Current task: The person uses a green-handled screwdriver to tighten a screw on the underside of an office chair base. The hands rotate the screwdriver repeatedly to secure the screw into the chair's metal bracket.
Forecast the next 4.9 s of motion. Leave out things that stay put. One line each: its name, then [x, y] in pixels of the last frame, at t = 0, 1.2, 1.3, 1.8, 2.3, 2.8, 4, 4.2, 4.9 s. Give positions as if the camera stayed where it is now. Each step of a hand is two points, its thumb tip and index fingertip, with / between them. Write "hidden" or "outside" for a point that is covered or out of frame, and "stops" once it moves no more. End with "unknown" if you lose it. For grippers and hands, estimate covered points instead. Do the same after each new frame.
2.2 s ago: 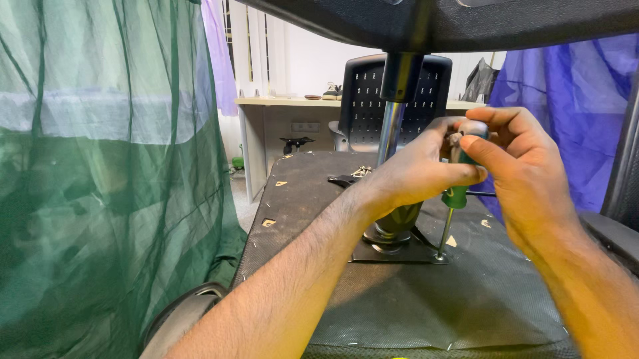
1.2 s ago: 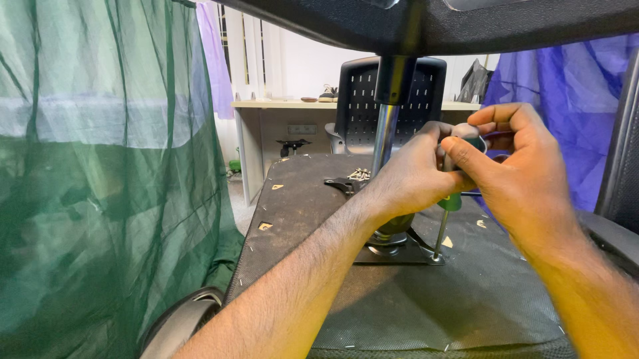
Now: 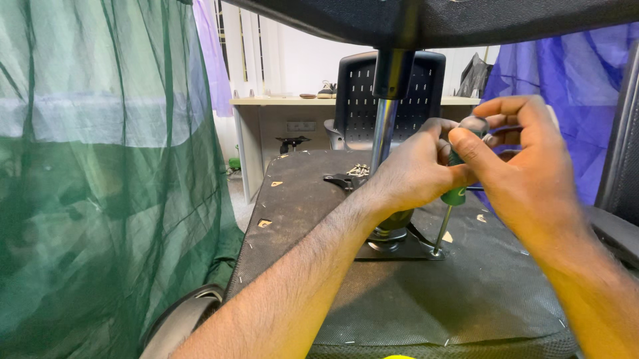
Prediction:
left hand: [482, 175]/[455, 136] [474, 167]/[456, 125] [469, 173]/[456, 130] [463, 167]/[455, 123] [473, 165]/[453, 122] [476, 182]/[455, 130] [465, 171]/[460, 139] [470, 178]/[462, 133] [466, 160]/[457, 121]
right hand: [456, 136]/[479, 114] [444, 140]/[474, 111] [442, 144]/[469, 120] [494, 135]/[487, 111] [505, 116]/[489, 104] [447, 148]/[477, 116] [443, 148]/[471, 122] [445, 146]/[471, 121] [491, 128]/[473, 115]

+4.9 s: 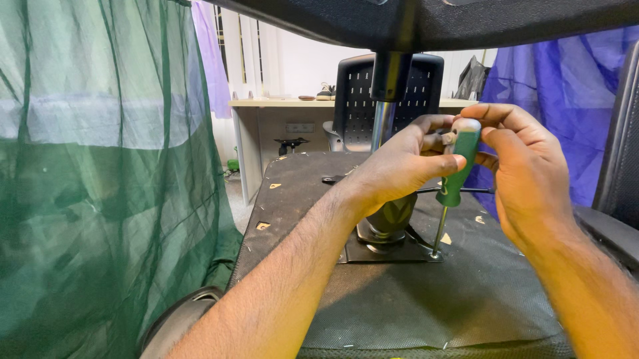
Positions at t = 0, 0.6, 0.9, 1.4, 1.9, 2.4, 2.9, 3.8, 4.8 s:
left hand: [464, 161]/[454, 122] [467, 171]/[462, 143] [468, 160]/[454, 126] [462, 168]/[459, 138] [470, 178]/[446, 154] [454, 165]/[454, 121] [459, 168]/[450, 127] [456, 167]/[454, 126] [478, 169]/[465, 124]
right hand: [489, 129]/[470, 116] [443, 142]/[462, 120] [472, 133]/[462, 116] [491, 125]/[466, 113] [443, 145]/[469, 122] [471, 139]/[462, 112] [499, 118]/[477, 104] [475, 136]/[475, 114] [448, 134]/[457, 120]

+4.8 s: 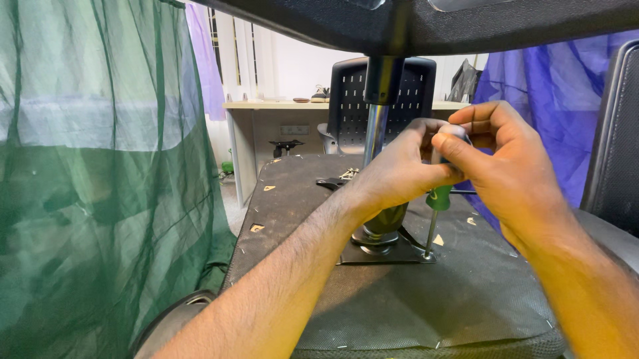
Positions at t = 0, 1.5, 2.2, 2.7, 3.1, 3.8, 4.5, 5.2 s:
left hand: [472, 170]/[459, 126] [447, 160]/[455, 113] [453, 138]/[426, 126] [457, 158]/[434, 115] [453, 134]/[443, 112] [468, 138]/[439, 129] [456, 136]/[449, 113] [473, 147]/[448, 122]
right hand: [442, 137]/[450, 123] [468, 133]/[452, 112] [439, 136]/[451, 113] [455, 135]/[450, 110] [480, 128]/[447, 113] [460, 161]/[463, 115] [466, 151]/[455, 108] [447, 168]/[465, 110]

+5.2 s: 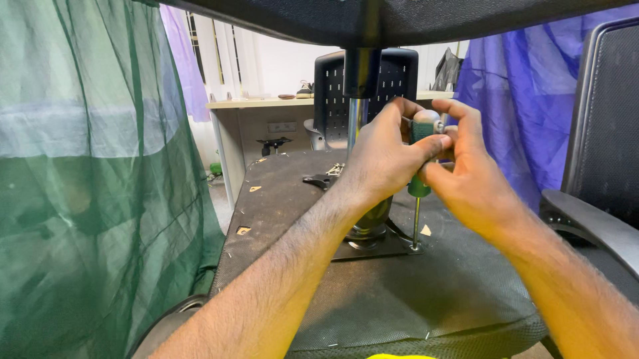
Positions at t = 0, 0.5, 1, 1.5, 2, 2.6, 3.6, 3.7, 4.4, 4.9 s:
green-handled screwdriver: [420, 177] [423, 179] [430, 177] [423, 178] [431, 177] [434, 179] [432, 178] stops
left hand: [447, 140]/[423, 117] [458, 144]/[422, 119] [437, 146]/[430, 112] [438, 156]/[412, 115] [440, 163]/[419, 104] [438, 151]/[434, 109] [432, 151]/[417, 101] [428, 152]/[421, 106] [453, 155]/[415, 104] [452, 168]/[416, 112]
right hand: [423, 163]/[438, 104] [421, 160]/[424, 111] [456, 142]/[428, 100] [439, 142]/[440, 102] [429, 136]/[437, 105] [461, 132]/[432, 103] [454, 127]/[435, 104] [457, 127]/[428, 106] [473, 115]/[447, 113] [436, 134]/[435, 114]

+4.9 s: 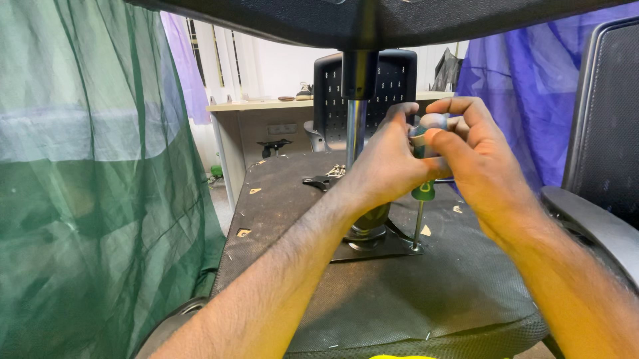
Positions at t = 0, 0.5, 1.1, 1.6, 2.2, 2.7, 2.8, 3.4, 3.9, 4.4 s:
green-handled screwdriver: [425, 179] [435, 182] [425, 179] [441, 176] [431, 181] [426, 179] [424, 180] stops
left hand: [450, 168]/[414, 112] [439, 155]/[425, 105] [446, 158]/[414, 104] [442, 152]/[415, 97] [448, 158]/[427, 102] [441, 152]/[412, 97] [444, 157]/[408, 100] [433, 160]/[421, 103] [444, 154]/[414, 105] [446, 161]/[406, 104]
right hand: [434, 134]/[432, 114] [464, 119]/[432, 112] [437, 122]/[447, 104] [461, 119]/[457, 104] [472, 110]/[426, 116] [421, 137]/[436, 111] [418, 135]/[428, 113] [452, 124]/[422, 118] [460, 126]/[420, 136] [414, 136]/[422, 117]

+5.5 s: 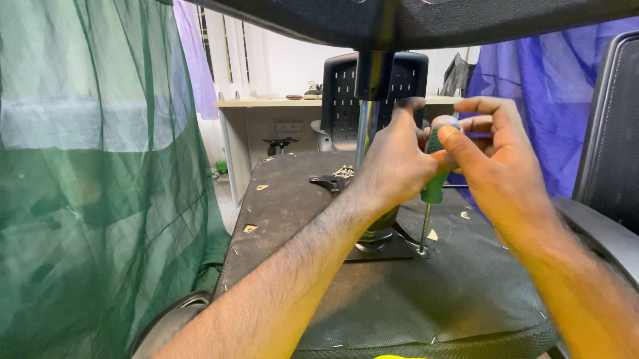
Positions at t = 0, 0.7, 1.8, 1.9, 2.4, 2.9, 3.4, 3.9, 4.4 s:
left hand: [460, 154]/[419, 103] [459, 155]/[428, 97] [457, 166]/[430, 104] [455, 172]/[427, 106] [461, 159]/[435, 99] [458, 159]/[420, 106] [462, 158]/[435, 103] [457, 151]/[435, 101] [459, 165]/[427, 110]
right hand: [446, 130]/[458, 108] [477, 127]/[442, 119] [434, 136]/[447, 112] [451, 131]/[461, 109] [477, 124]/[435, 115] [441, 133]/[453, 112] [470, 123]/[445, 111] [499, 118]/[430, 137] [437, 133]/[449, 113]

